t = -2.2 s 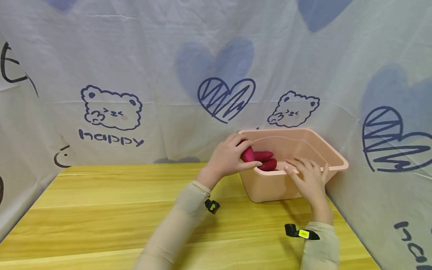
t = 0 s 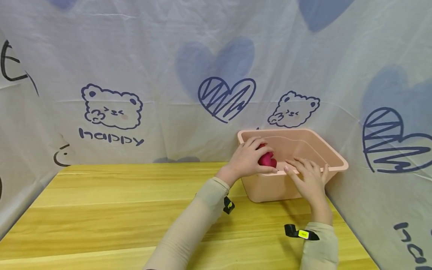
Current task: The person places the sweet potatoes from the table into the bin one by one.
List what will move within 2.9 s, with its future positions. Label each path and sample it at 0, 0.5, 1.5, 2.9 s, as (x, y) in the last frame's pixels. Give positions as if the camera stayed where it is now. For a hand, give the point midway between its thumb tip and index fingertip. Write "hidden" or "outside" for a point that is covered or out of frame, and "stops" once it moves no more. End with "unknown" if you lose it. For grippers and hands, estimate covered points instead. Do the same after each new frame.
left hand: (270, 159) (270, 159) (264, 157) (206, 161)

